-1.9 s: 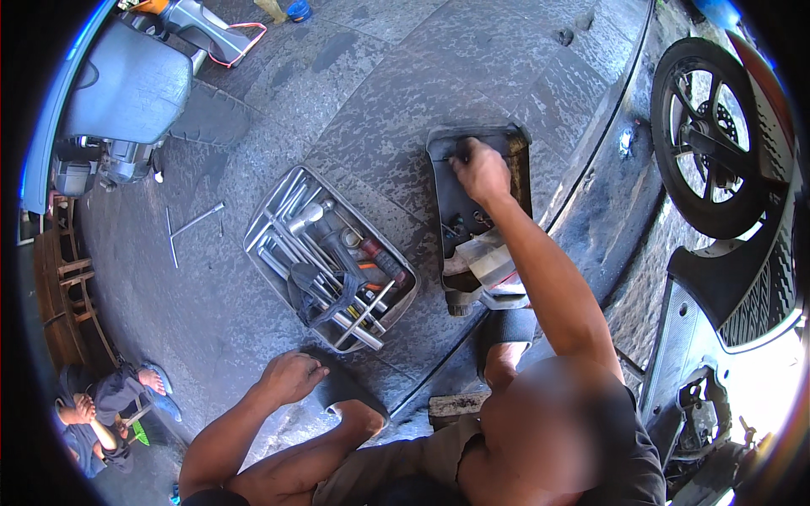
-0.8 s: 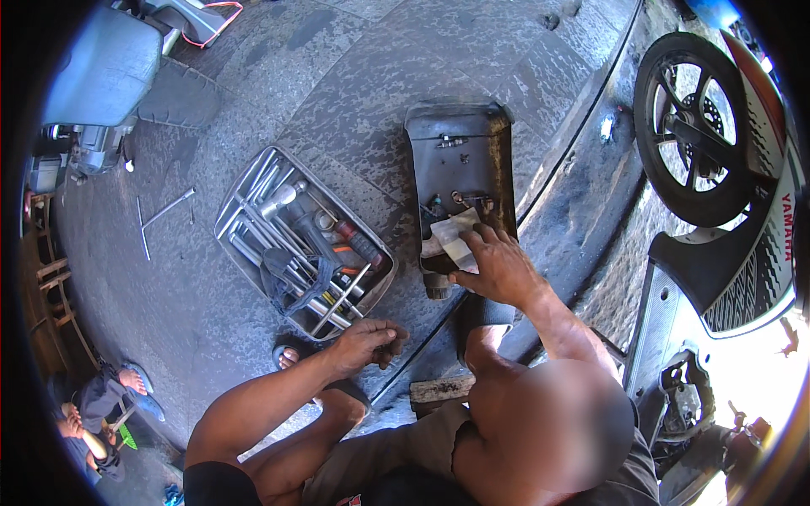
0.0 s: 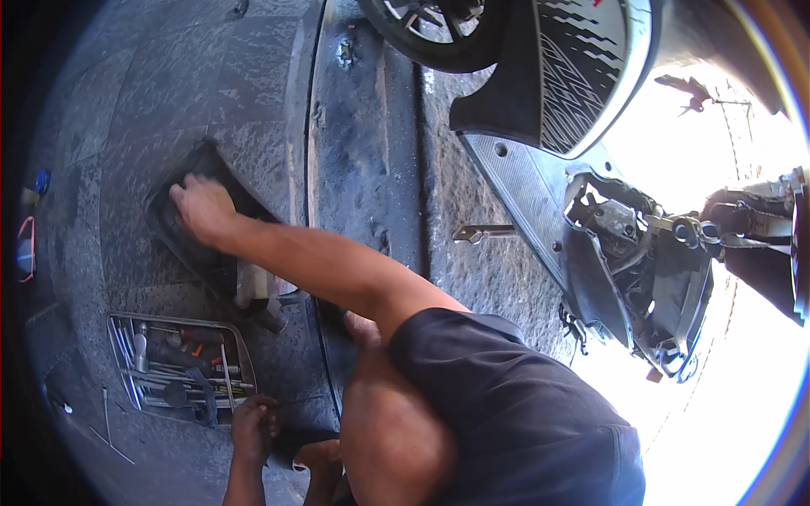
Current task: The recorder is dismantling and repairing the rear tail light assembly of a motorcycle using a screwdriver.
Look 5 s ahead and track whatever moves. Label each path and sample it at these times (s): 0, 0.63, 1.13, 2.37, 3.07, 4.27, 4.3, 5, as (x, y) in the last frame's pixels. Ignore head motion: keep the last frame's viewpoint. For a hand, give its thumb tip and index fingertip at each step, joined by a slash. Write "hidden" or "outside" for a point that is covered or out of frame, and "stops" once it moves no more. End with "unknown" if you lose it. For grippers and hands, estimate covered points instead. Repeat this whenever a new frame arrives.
red and black screwdriver: (208, 338) (208, 338) (208, 338) (208, 338) hidden (603, 189) stops
left hand: (261, 410)/(271, 405) (257, 423)/(264, 418) (249, 418)/(258, 413) (245, 419)/(255, 413) (198, 353)/(185, 339) (152, 409)/(151, 406) stops
right hand: (181, 213)/(183, 201) (579, 175)/(577, 171) (570, 176)/(569, 173) (574, 162)/(577, 161) (370, 270)/(372, 261) (607, 190)/(611, 185) stops

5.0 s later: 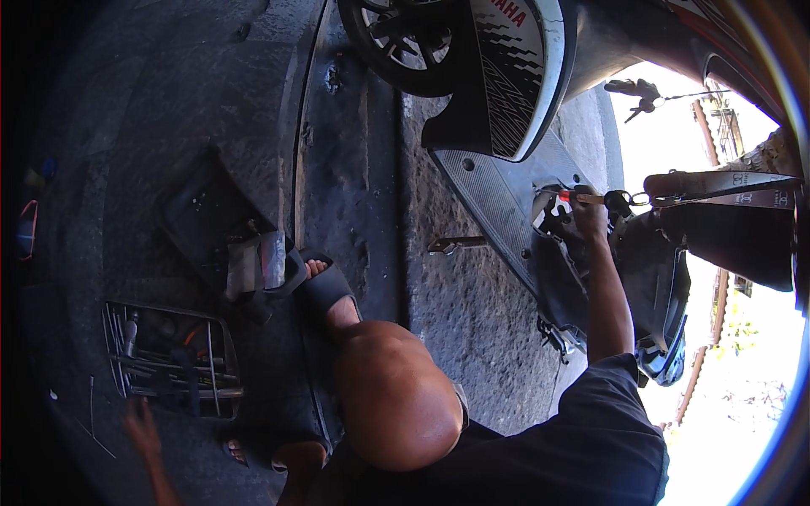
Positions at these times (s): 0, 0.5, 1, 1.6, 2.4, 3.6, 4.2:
red and black screwdriver: (567, 196) (568, 197) (565, 188) (563, 187) (565, 186) (567, 184) (558, 179)
right hand: (572, 199)/(575, 193) (575, 198)/(578, 193) (569, 184)/(575, 184) (567, 172)/(581, 167) (574, 178)/(587, 160) (568, 173)/(579, 165) (571, 178)/(568, 163)

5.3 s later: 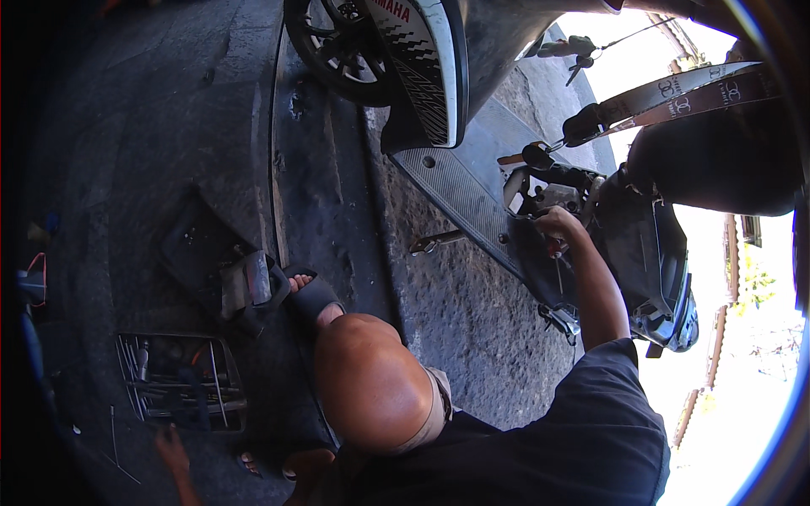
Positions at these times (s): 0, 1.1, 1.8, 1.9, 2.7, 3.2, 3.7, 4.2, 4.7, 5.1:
red and black screwdriver: (554, 250) (230, 334) (190, 377) (186, 377) (183, 354) stops
clear plastic parts packet with label: (246, 283) (246, 283) (251, 285) (261, 235) (269, 365) (277, 379) (283, 376) (281, 378) (280, 382) (283, 371)
small white tube with orange cap: hidden hidden hidden (230, 302) (230, 302) (230, 302) (241, 306) (194, 217) (176, 262) (176, 262)
left hand: (172, 425)/(165, 426) (232, 380)/(220, 368) (196, 378)/(205, 403) (193, 378)/(203, 401) (247, 371)/(242, 375) (265, 394)/(259, 399) (271, 391)/(266, 394) (270, 391)/(264, 396) (270, 394)/(264, 398) (272, 392)/(266, 390)
right hand: (542, 227)/(537, 221) (215, 300)/(214, 272) (265, 276)/(261, 266) (270, 236)/(267, 230) (258, 339)/(258, 335) (211, 242)/(209, 235) (251, 298)/(236, 286) (187, 229)/(201, 216) (263, 205)/(264, 216) (274, 338)/(269, 321)

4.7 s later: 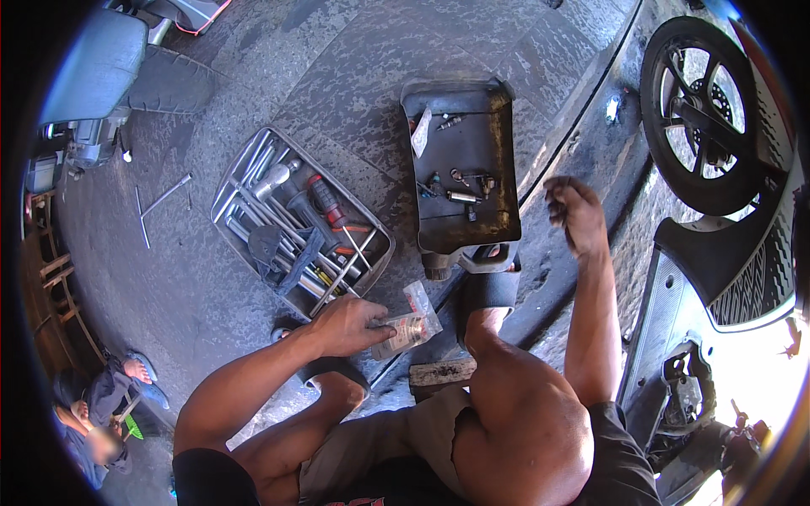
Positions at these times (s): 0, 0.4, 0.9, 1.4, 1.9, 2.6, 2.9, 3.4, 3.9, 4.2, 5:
red and black screwdriver: (333, 215) (333, 215) (333, 215) (333, 215) (333, 215) (345, 196) (245, 228) hidden hidden hidden outside
clear plastic parts packet with label: (406, 325) (430, 331) (429, 302) (471, 234) (469, 177) stops
handful of small screws and bolts: hidden hidden hidden hidden hidden (260, 312) (189, 353) hidden hidden hidden hidden
left hand: (392, 332)/(378, 326) (404, 343)/(396, 331) (411, 312)/(399, 303) (375, 264)/(384, 284) (315, 335)/(322, 342) (236, 291)/(267, 279) (171, 335)/(183, 322) unknown
right hand: (558, 182)/(544, 187) (466, 311)/(464, 280) (457, 302)/(459, 296) (496, 246)/(486, 239) (537, 195)/(541, 184) (348, 206)/(369, 208) (272, 207)/(290, 241) unknown

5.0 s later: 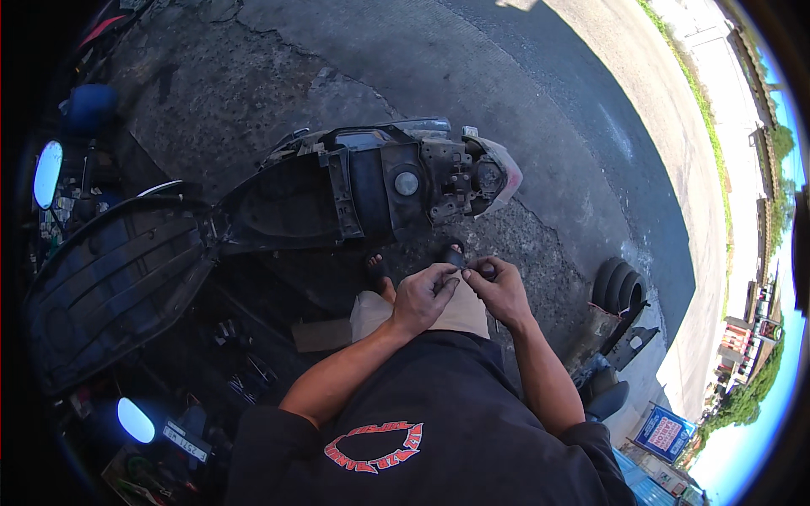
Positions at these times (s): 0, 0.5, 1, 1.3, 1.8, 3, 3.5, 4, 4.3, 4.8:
red and black screwdriver: (487, 269) (488, 213) (505, 215) (507, 170) (477, 146) (476, 147) hidden hidden hidden hidden
left hand: (453, 280)/(454, 268) (456, 243)/(453, 241) (475, 232)/(471, 232) (478, 231)/(474, 232) (468, 224)/(465, 224) (468, 151)/(460, 150) (465, 149)/(459, 148) (460, 146)/(446, 144) (459, 135)/(440, 135) (461, 140)/(450, 142)
right hand: (467, 271)/(470, 269) (481, 223)/(484, 218) (499, 225)/(499, 218) (496, 180)/(497, 176) (472, 155)/(475, 152) (474, 151)/(469, 132) (471, 160)/(464, 153) (463, 173)/(451, 156) (461, 172)/(453, 155) (461, 165)/(443, 160)

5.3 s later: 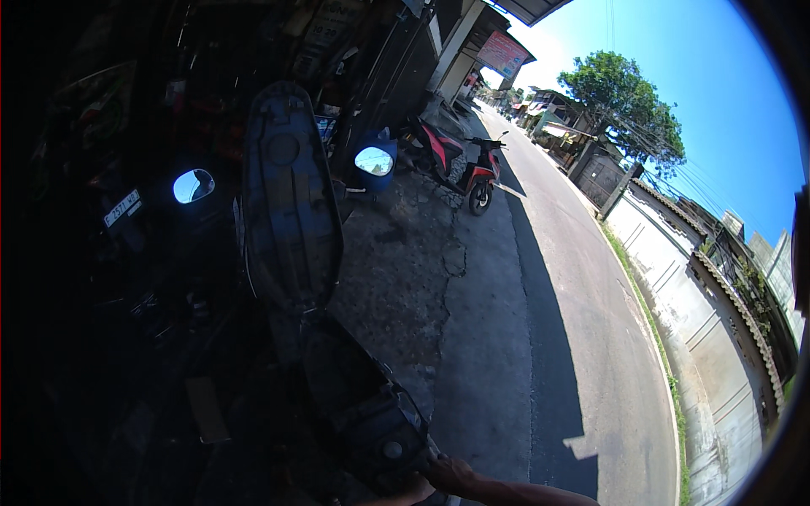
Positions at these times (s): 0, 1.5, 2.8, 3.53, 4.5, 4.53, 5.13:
left hand: (442, 480)/(435, 475) (442, 482)/(438, 476) (523, 490)/(535, 480) (538, 501)/(543, 496) outside/(540, 500) outside/(541, 500) outside
right hand: (428, 483)/(427, 472) (428, 477)/(432, 471) outside/(538, 464) outside/(577, 470) outside/(574, 476) outside/(573, 475) outside/(571, 477)

